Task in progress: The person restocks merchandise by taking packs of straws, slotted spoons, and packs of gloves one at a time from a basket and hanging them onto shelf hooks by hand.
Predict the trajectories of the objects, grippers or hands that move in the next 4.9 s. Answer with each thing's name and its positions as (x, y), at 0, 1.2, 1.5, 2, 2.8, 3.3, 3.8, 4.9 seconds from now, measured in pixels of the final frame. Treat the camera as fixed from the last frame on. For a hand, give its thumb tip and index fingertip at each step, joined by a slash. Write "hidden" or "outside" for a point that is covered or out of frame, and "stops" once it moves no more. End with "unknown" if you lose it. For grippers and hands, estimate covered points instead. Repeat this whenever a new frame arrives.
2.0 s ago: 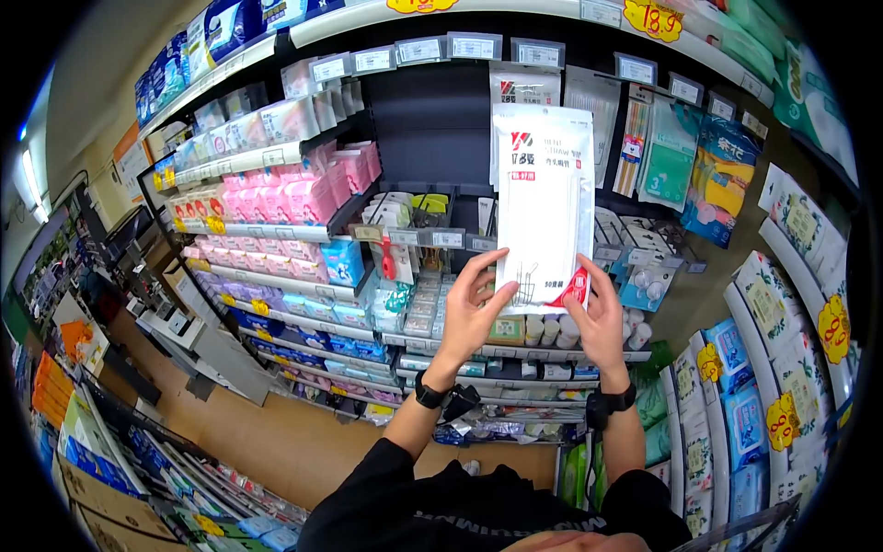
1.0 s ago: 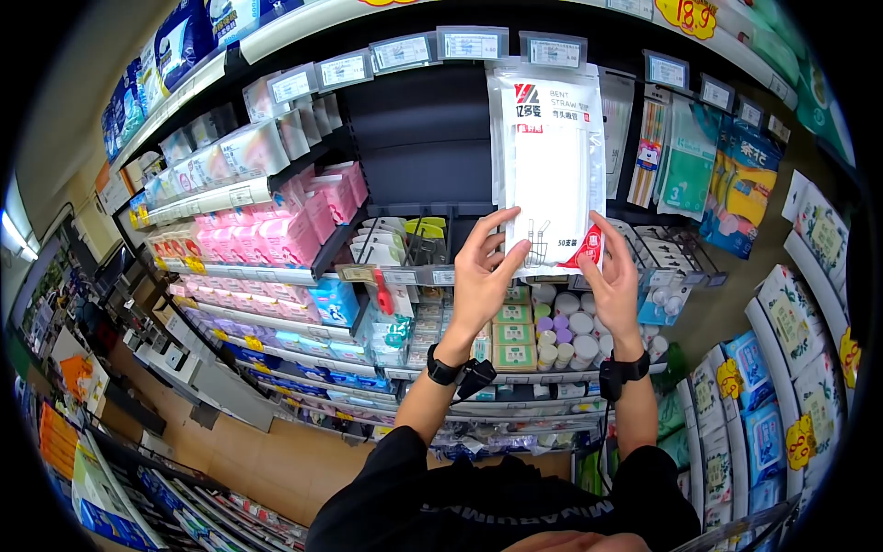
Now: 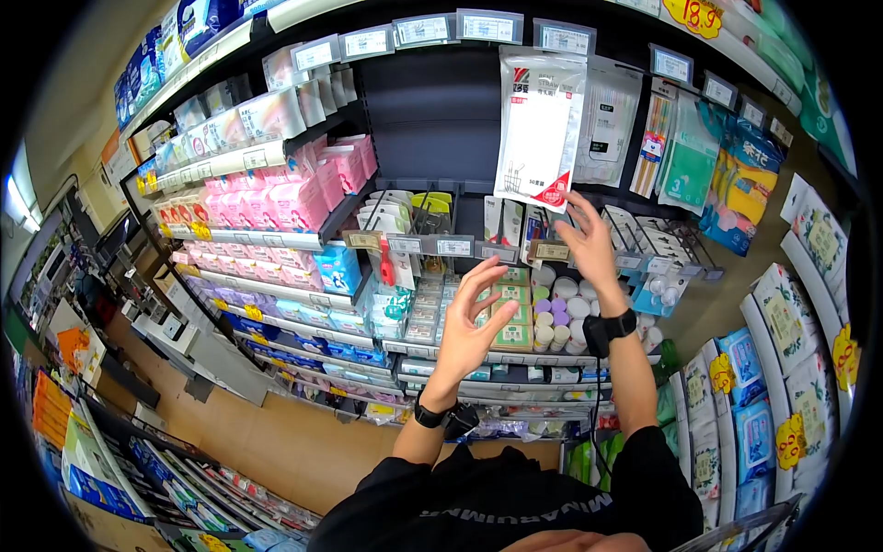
left hand: (516, 307)/(507, 270) (515, 541)/(534, 526) unknown
right hand: (559, 223)/(565, 194) outside/(605, 531) outside outside outside unknown

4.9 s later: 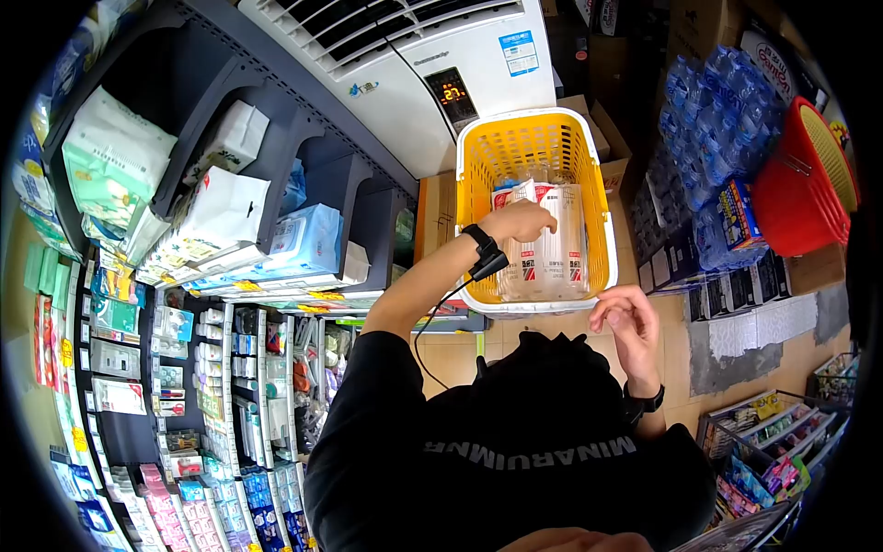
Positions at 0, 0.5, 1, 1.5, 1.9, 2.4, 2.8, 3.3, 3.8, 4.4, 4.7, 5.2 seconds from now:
white pack of bent straws: (523, 255) (524, 246) (549, 208) (506, 149) (389, 264) (304, 397) (283, 467) (287, 495) (289, 502) stops
left hand: (534, 229)/(550, 230) (534, 233)/(537, 236) (539, 196)/(540, 192) (464, 166)/(459, 158) (371, 290)/(372, 284) (310, 421)/(311, 410) (300, 486)/(294, 477) (299, 507)/(299, 492) (302, 505)/(301, 493) (303, 520)/(302, 510) stops
right hand: (611, 312)/(602, 298) (607, 294)/(598, 277) (603, 284)/(593, 266) (564, 265)/(563, 223) (473, 292)/(466, 257) (357, 383)/(341, 359) (314, 448)/(297, 428) (315, 490)/(301, 479) (311, 502)/(299, 492) (300, 485)/(288, 474) stops

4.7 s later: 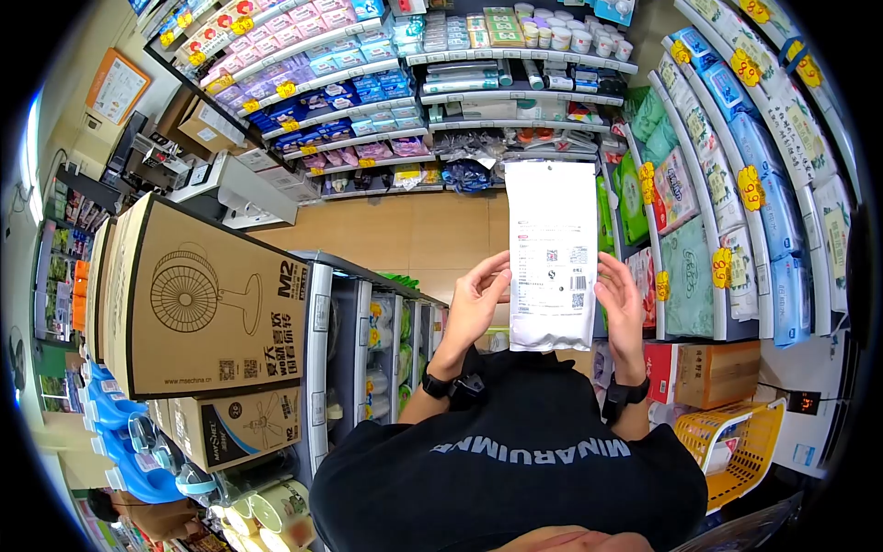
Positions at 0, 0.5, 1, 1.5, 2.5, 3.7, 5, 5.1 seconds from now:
white pack of bent straws: (552, 255) (544, 252) (546, 258) (545, 270) (546, 273) (568, 101) outside outside
left hand: (509, 273)/(513, 254) (500, 267)/(504, 251) (503, 274)/(508, 255) (527, 292)/(524, 265) (518, 282)/(517, 263) (556, 152)/(544, 133) outside outside
right hand: (596, 287)/(599, 258) (592, 283)/(600, 251) (593, 288)/(604, 256) (569, 303)/(571, 279) (581, 304)/(584, 280) (588, 166)/(591, 145) outside outside

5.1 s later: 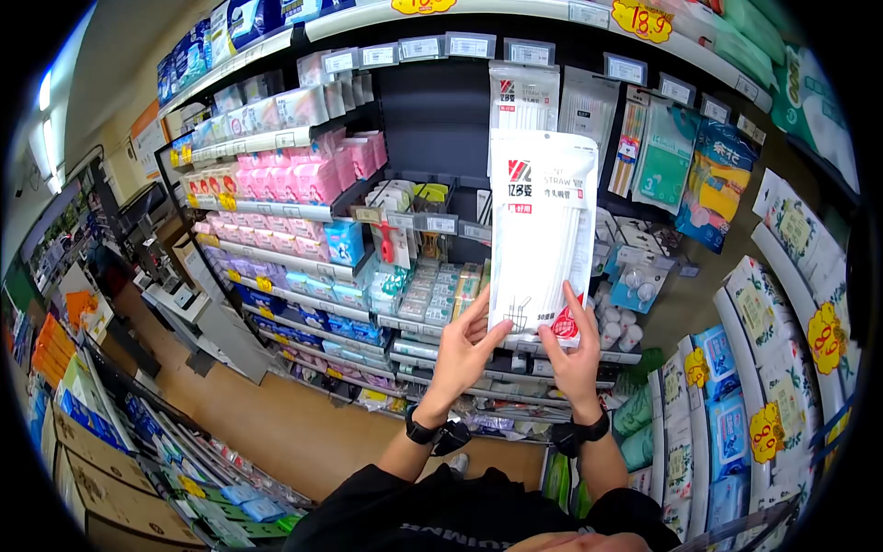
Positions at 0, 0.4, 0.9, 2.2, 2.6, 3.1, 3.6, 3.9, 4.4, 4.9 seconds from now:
white pack of bent straws: (542, 235) (527, 165) (528, 142) stops
left hand: (508, 325)/(489, 285) (501, 238)/(485, 204) (501, 205)/(488, 175) (490, 191)/(472, 161) (483, 123)/(485, 106) (485, 61)/(499, 63) (485, 61)/(505, 60) (484, 64)/(507, 61) (467, 76)/(495, 74) (413, 169)/(438, 155)
right hand: (545, 330)/(566, 286) (534, 243)/(552, 203) (531, 210)/(548, 175) (531, 203)/(549, 170) (530, 201)/(548, 167) (530, 204)/(547, 170) (530, 207)/(547, 173) (530, 203)/(548, 170) (530, 190)/(546, 161) (535, 237)/(546, 205)

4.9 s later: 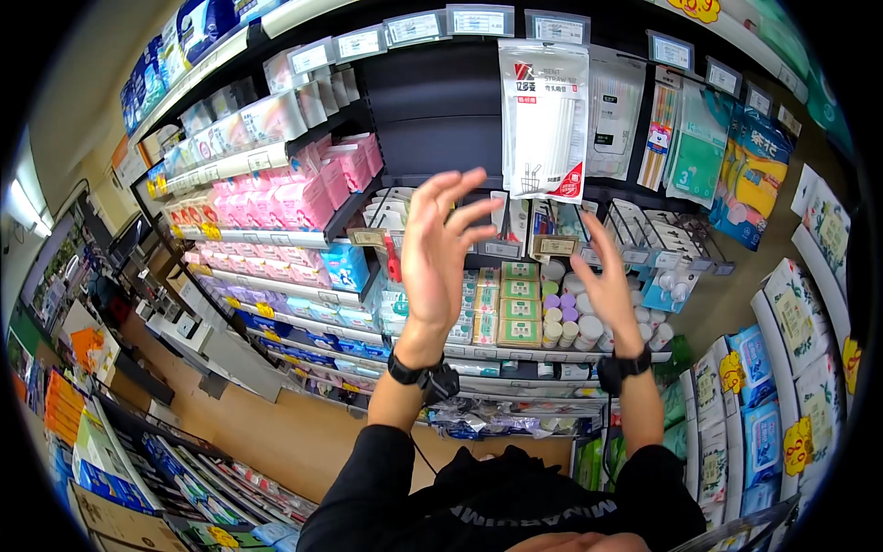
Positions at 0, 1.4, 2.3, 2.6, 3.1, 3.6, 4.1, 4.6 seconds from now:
left hand: (427, 203)/(458, 174) (491, 551)/(508, 532) outside outside unknown
right hand: (575, 258)/(585, 218) outside outside unknown

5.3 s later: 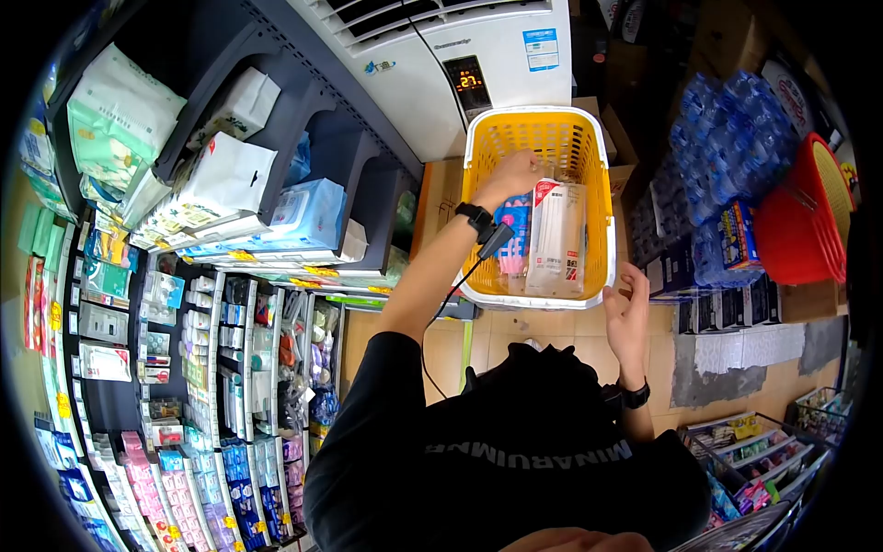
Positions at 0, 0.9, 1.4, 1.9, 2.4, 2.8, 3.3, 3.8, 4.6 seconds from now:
white pack of bent straws: (557, 237) (558, 238) (545, 229) (492, 199) (404, 280) (316, 389) (272, 461) (261, 471) (278, 472)
left hand: (543, 169)/(534, 165) (568, 195)/(560, 178) (554, 198)/(545, 188) (460, 232)/(446, 222) (396, 375)/(385, 353) (324, 436)/(324, 428) (287, 495)/(285, 489) (276, 501)/(273, 494) (274, 493)/(280, 470)
right hand: (614, 289)/(624, 266) (629, 311)/(635, 286) (583, 301)/(579, 276) (526, 264)/(513, 249) (443, 310)/(437, 274) (338, 398)/(327, 380) (280, 466)/(268, 450) (269, 475)/(252, 452) (280, 479)/(271, 468)

